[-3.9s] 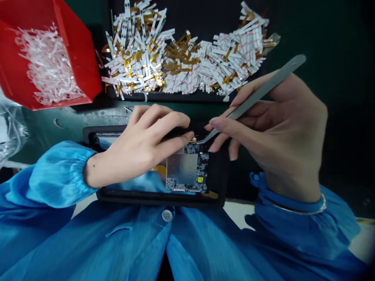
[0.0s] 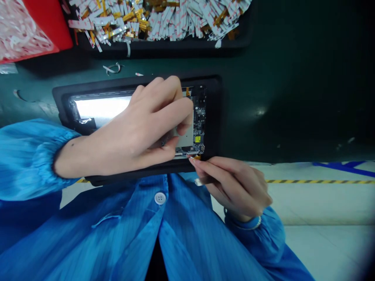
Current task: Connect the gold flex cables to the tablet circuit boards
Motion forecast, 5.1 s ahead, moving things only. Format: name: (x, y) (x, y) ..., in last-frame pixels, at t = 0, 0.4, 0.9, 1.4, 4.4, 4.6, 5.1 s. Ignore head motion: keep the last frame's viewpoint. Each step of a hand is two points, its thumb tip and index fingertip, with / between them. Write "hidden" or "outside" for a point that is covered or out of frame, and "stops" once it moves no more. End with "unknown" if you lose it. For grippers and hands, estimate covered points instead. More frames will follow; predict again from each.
metal tweezers: (205, 181) (205, 183) (218, 175) (217, 167) hidden outside hidden
open black tablet: hidden hidden hidden hidden hidden (115, 137) (105, 131)
left hand: (175, 135)/(179, 136) (173, 137)/(174, 136) (177, 141)/(181, 141) (172, 140)/(179, 139) (132, 18)/(126, 53) (144, 91)/(137, 87) outside/(143, 22)
right hand: (198, 167)/(195, 162) (198, 164)/(197, 161) (196, 160)/(194, 159) (197, 160)/(195, 159) outside outside outside

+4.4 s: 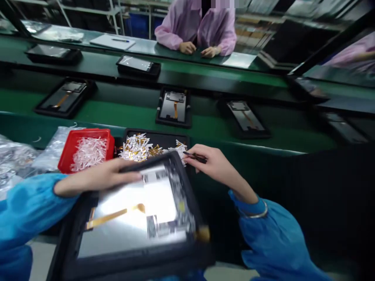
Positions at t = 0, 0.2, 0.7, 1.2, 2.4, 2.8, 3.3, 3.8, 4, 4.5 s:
metal tweezers: (196, 158) (173, 148) (178, 143) (182, 144) (175, 193) (169, 196) (171, 198) (187, 178) stops
open black tablet: (136, 215) (125, 226) (122, 221) (122, 221) (131, 221) (132, 214) (132, 214) (134, 215) stops
small gold and white flex cable: hidden hidden hidden (165, 153) (157, 192) (155, 191) (158, 191) (164, 194) stops
left hand: (145, 186)/(140, 181) (145, 198)/(141, 190) (147, 172)/(149, 174) (161, 157)/(153, 161) unknown
right hand: (184, 159)/(184, 162) (169, 151)/(168, 152) (166, 149)/(171, 149) (168, 144)/(174, 147) (166, 194)/(160, 194) (164, 193)/(158, 195) (168, 196)/(160, 195) (183, 175)/(185, 181) (171, 186)/(181, 177) (171, 185)/(181, 177)

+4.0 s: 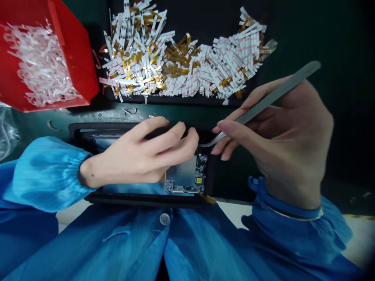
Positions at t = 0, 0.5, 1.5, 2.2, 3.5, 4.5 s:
metal tweezers: (262, 105) (255, 105) (282, 173) (223, 222) hidden (198, 208)
open black tablet: (145, 165) (146, 166) (147, 164) (146, 168) (144, 165) (139, 160)
left hand: (176, 149)/(192, 138) (171, 151)/(190, 141) (169, 156)/(195, 147) (191, 139)/(194, 127) (179, 176)/(179, 180) (178, 200)/(187, 193)
right hand: (211, 127)/(242, 107) (208, 126)/(240, 108) (333, 142)/(298, 161) (199, 200)/(203, 207) (195, 201)/(193, 203) (194, 201)/(193, 198)

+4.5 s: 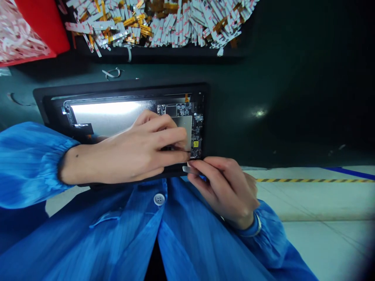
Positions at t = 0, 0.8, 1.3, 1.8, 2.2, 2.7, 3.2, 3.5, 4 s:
metal tweezers: (196, 173) hidden hidden hidden hidden hidden hidden hidden outside
open black tablet: (128, 133) (122, 150) (115, 169) (128, 172) hidden hidden hidden hidden hidden
open black tablet with taped edges: hidden outside outside outside hidden hidden (145, 150) (141, 152) (137, 145)

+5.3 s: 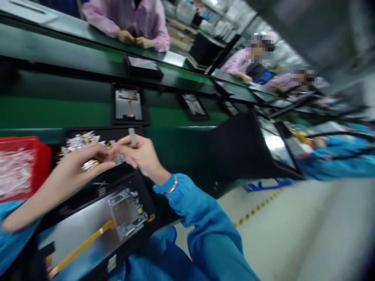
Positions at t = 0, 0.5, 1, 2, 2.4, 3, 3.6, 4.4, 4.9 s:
metal tweezers: (133, 139) (125, 186) (142, 179) (130, 193) (144, 162) (139, 164) (139, 163) (143, 163) (166, 235)
open black tablet with taped edges: (94, 233) (94, 233) (102, 229) (103, 226) (106, 223) (111, 221) (111, 223) (111, 223) (108, 225)
small gold and white flex cable: (116, 158) (106, 189) (124, 184) (118, 189) (121, 188) (125, 187) stops
right hand: (110, 146)/(113, 150) (119, 180)/(115, 189) (132, 181)/(125, 184) (127, 190)/(122, 190) (140, 157)/(140, 170) (131, 174)/(137, 166) (129, 173)/(136, 165) (136, 169)/(142, 167) (160, 232)/(153, 224)

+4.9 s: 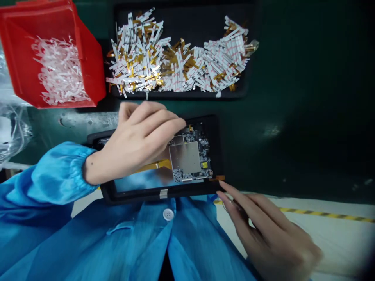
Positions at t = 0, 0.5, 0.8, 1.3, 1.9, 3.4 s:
metal tweezers: (237, 207) (240, 213) (231, 205) (243, 264) (241, 204) (210, 199)
open black tablet with taped edges: (159, 161) (159, 161) (161, 161) (156, 158) (154, 156) (152, 156)
left hand: (174, 138)/(184, 126) (190, 130)/(194, 121) (194, 128)/(206, 114) (205, 168)/(208, 159) (203, 174)/(204, 161) (191, 173)/(194, 168)
right hand: (224, 196)/(218, 184) (216, 191)/(219, 187) (212, 190)/(216, 176) (226, 216)/(216, 181) (215, 189)/(216, 188) (205, 188)/(200, 188)

